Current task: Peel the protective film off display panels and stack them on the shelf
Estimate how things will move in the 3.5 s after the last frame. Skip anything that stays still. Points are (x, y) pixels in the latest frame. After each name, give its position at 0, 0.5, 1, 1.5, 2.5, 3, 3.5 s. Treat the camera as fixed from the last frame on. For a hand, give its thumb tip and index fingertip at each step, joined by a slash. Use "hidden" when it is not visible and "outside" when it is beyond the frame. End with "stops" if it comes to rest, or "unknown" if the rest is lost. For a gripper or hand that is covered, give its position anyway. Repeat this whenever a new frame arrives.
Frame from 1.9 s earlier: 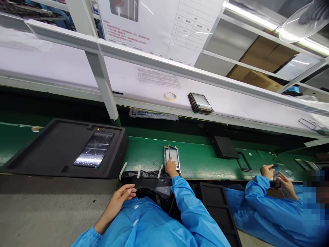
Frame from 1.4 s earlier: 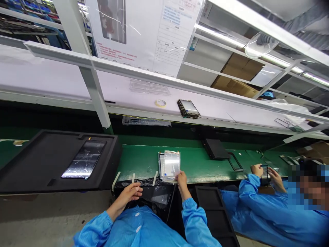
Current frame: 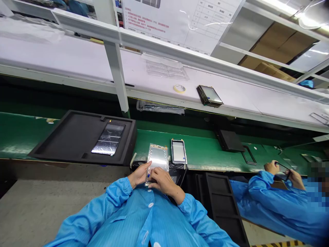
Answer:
gold-framed glass panel: (158, 163) (155, 174) (155, 177) (157, 181) (139, 171) (147, 178) (154, 185)
small crumpled clear film: hidden (155, 169) (204, 146) hidden hidden (163, 154) (163, 154)
clear protective film sheet: hidden hidden hidden (158, 178) hidden hidden (178, 176)
left hand: (153, 161)/(160, 167) (150, 170)/(158, 168) (150, 180)/(156, 172) (151, 183)/(157, 178) (136, 174)/(137, 175) unknown
right hand: (147, 188)/(150, 180) (156, 169)/(157, 172) (205, 156)/(205, 153) (171, 165)/(171, 168) unknown

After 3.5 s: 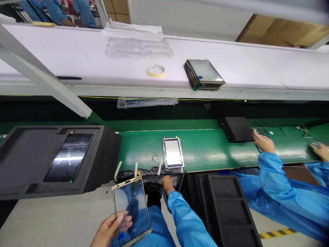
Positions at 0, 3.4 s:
gold-framed glass panel: (132, 211) (218, 112)
stack of glass panels: (205, 74) (211, 118)
left hand: (121, 215)/(127, 213) (209, 121)/(198, 106)
right hand: (162, 178)/(160, 177) (230, 122)/(219, 119)

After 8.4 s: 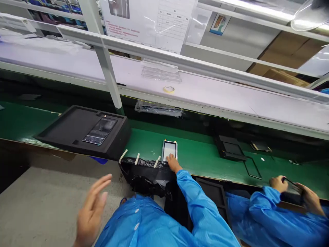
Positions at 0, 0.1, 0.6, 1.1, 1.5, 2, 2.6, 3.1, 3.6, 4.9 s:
gold-framed glass panel: (170, 151) (170, 151) (170, 151) (170, 152) (170, 153) (169, 152) (145, 162) (132, 166) (125, 173) (110, 194)
left hand: (110, 195)/(114, 187) (117, 195)/(121, 191) (134, 190)/(136, 189) (143, 186)/(146, 184) (140, 188)/(142, 187) (144, 181)/(146, 180) (139, 169)/(145, 163) (123, 171)/(132, 166) (113, 181)/(126, 173) (96, 201)/(105, 195)
right hand: (171, 164)/(167, 157) (171, 163)/(167, 156) (169, 164)/(165, 155) (164, 163)/(165, 160) (163, 159)/(163, 159) (173, 154)/(171, 157) (142, 183)/(147, 169) (119, 192)/(125, 180) (120, 185)/(120, 188) (123, 191)/(129, 189)

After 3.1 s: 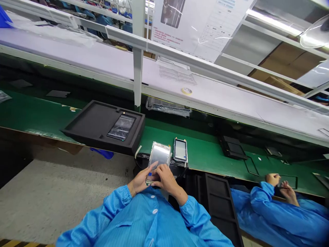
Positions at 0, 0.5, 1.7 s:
gold-framed glass panel: (159, 162) (155, 168) (144, 186)
left hand: (153, 167)/(158, 162) (148, 174)/(154, 168) (137, 192)/(140, 187)
right hand: (150, 185)/(154, 174) (150, 179)/(150, 181) (154, 184)/(156, 182)

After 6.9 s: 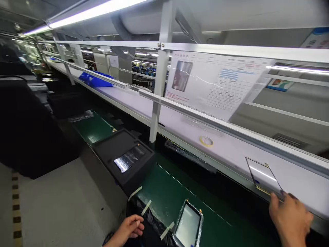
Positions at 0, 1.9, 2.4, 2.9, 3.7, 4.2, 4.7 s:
gold-framed glass panel: (263, 177) hidden hidden hidden (238, 159) stops
dark display panel: hidden (124, 123) (125, 123) (99, 115) (77, 118) (75, 123) (87, 124)
dark display panel: hidden hidden hidden (107, 112) (79, 125) (69, 125) (86, 124)
left hand: (141, 219)/(143, 222) (121, 122)/(120, 121) (124, 121)/(123, 120) (100, 110)/(100, 112) (89, 112)/(90, 115) unknown

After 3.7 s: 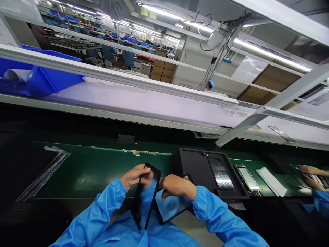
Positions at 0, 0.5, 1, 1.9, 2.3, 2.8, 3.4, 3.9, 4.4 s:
dark display panel: (146, 196) (171, 206) (182, 190) (197, 174) stops
dark display panel: (173, 202) (183, 222) (189, 192) (199, 175) hidden hidden hidden hidden hidden
dark display panel: (125, 139) (125, 139) (125, 139) (125, 139) (125, 139) (150, 148) (212, 168) (245, 177) (242, 174)
right hand: (158, 200)/(159, 194) (179, 234)/(179, 206) (206, 198)/(193, 179) (202, 168)/(201, 165) (206, 176)/(210, 173) (195, 187)/(194, 181) (199, 180)/(199, 168) (234, 180)/(234, 175) (226, 178)/(224, 174)

